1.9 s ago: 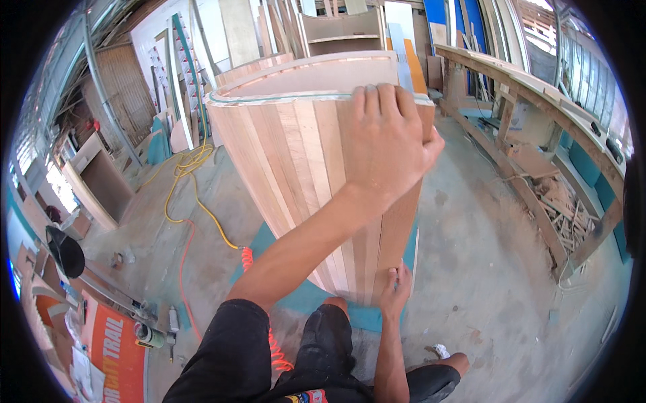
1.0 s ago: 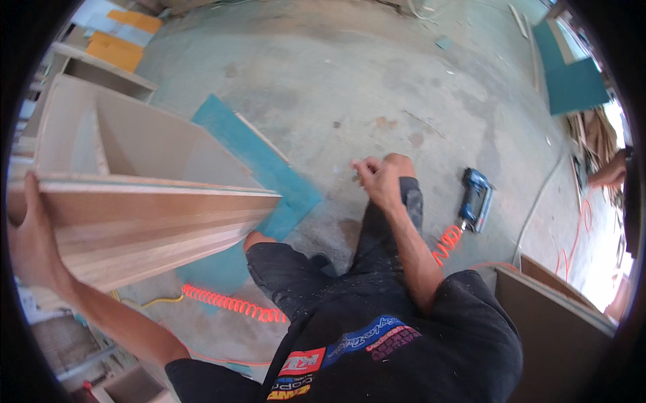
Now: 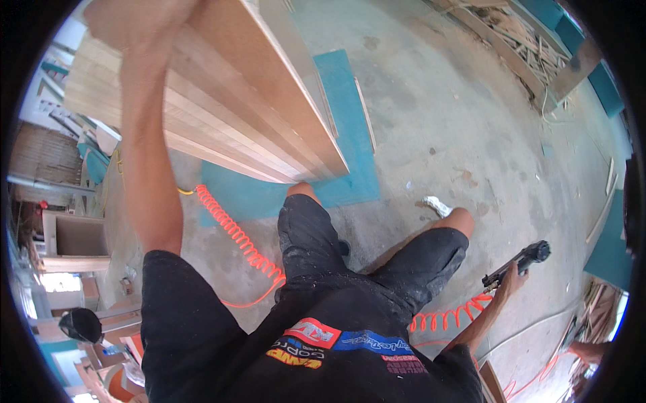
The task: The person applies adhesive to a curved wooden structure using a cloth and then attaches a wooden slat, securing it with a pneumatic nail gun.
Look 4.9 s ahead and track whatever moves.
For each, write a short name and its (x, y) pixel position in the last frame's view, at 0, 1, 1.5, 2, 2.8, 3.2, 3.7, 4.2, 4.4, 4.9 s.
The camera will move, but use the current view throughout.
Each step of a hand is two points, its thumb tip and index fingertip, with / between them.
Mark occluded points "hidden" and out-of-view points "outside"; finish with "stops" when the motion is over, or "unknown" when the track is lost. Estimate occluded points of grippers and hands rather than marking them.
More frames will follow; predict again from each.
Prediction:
blue pneumatic nail gun: (525, 260) (324, 123) (332, 72) (309, 57) (270, 4) hidden hidden hidden hidden hidden
brown wooden slat: hidden (266, 58) (266, 58) (255, 44) (260, 56) (252, 47) (248, 39) (250, 40) (249, 43) (254, 59)
right hand: (515, 264)/(522, 268) (338, 147)/(347, 140) (361, 114)/(364, 102) (368, 81)/(340, 90) (357, 77)/(354, 66) (279, 39)/(300, 21) (269, 50)/(301, 29) (254, 53)/(277, 33) (246, 60)/(242, 35) (207, 71)/(232, 38)

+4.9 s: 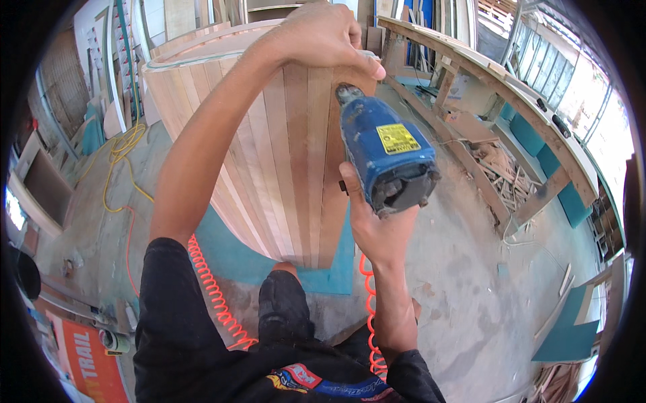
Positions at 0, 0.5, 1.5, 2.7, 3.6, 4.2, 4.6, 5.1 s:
blue pneumatic nail gun: (382, 149) (386, 201) (415, 236) (335, 281) (322, 286) (318, 286) stops
brown wooden slat: (334, 166) (311, 203) stops
left hand: (377, 72)/(337, 51) (371, 76)/(332, 61) (382, 58)/(346, 27) (315, 250)/(312, 236) (325, 241)/(322, 238) (324, 245)/(324, 238) (324, 250)/(323, 237) (325, 251)/(323, 237)
right hand: (341, 177)/(359, 164) (358, 222)/(368, 208) (392, 248)/(399, 239) (338, 274)/(329, 280) (327, 282)/(319, 281) (324, 283)/(315, 282) (319, 283)/(310, 281) (319, 282)/(311, 281)

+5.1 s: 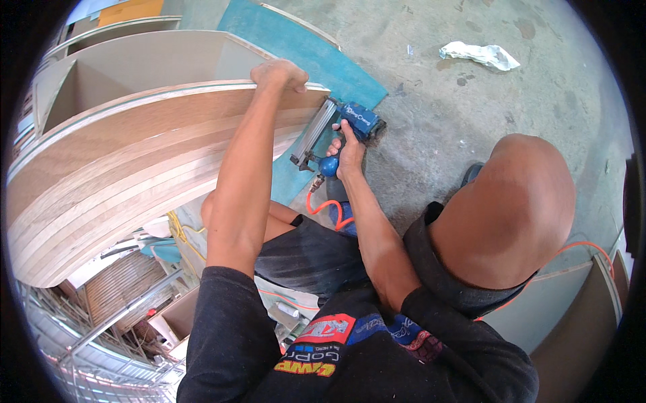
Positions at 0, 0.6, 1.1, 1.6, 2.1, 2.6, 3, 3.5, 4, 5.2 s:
left hand: (300, 88)/(285, 78) (297, 88)/(286, 80) (299, 87)/(289, 79) (303, 84)/(291, 76) (309, 84)/(294, 72) (312, 83)/(296, 73) (282, 79)/(256, 72) (274, 81)/(254, 73) (275, 71)/(260, 67) (161, 54)/(156, 66)
right hand: (343, 121)/(335, 128) (342, 121)/(335, 128) (343, 121)/(336, 131) (344, 121)/(336, 131) (345, 123)/(335, 133) (346, 123)/(338, 133) (337, 117)/(330, 126) (338, 116)/(333, 127) (332, 113)/(326, 125) (330, 112)/(324, 125)

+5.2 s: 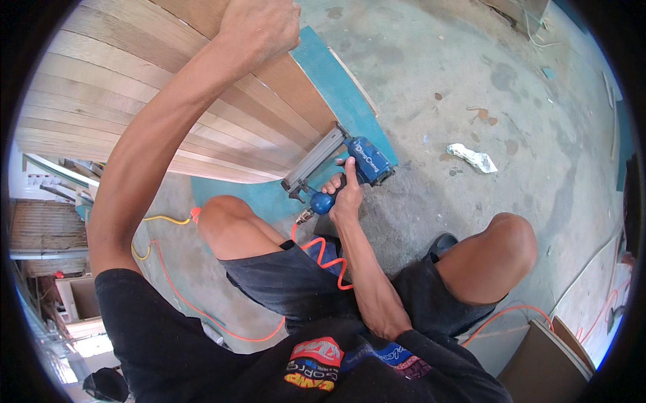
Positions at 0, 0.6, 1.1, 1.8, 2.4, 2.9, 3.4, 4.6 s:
blue pneumatic nail gun: (353, 167) (348, 145) (327, 129) (346, 122) (254, 61) (294, 17) hidden hidden
left hand: (282, 27)/(267, 32) (287, 25)/(272, 26) (268, 9)/(254, 12) outside outside unknown
right hand: (352, 158)/(340, 166) (332, 144)/(332, 146) (303, 143)/(317, 135) (323, 127)/(336, 122) (274, 107)/(296, 82) (312, 71)/(322, 68) (199, 11)/outside unknown

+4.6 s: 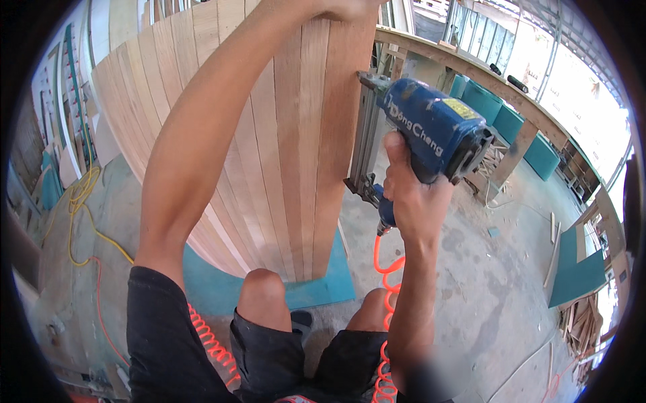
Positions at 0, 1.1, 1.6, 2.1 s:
blue pneumatic nail gun: (422, 131) (480, 326) (461, 360) (461, 352)
right hand: (388, 142)/(395, 146) (476, 328)/(481, 328) (448, 361)/(465, 359) (417, 328)/(425, 318)

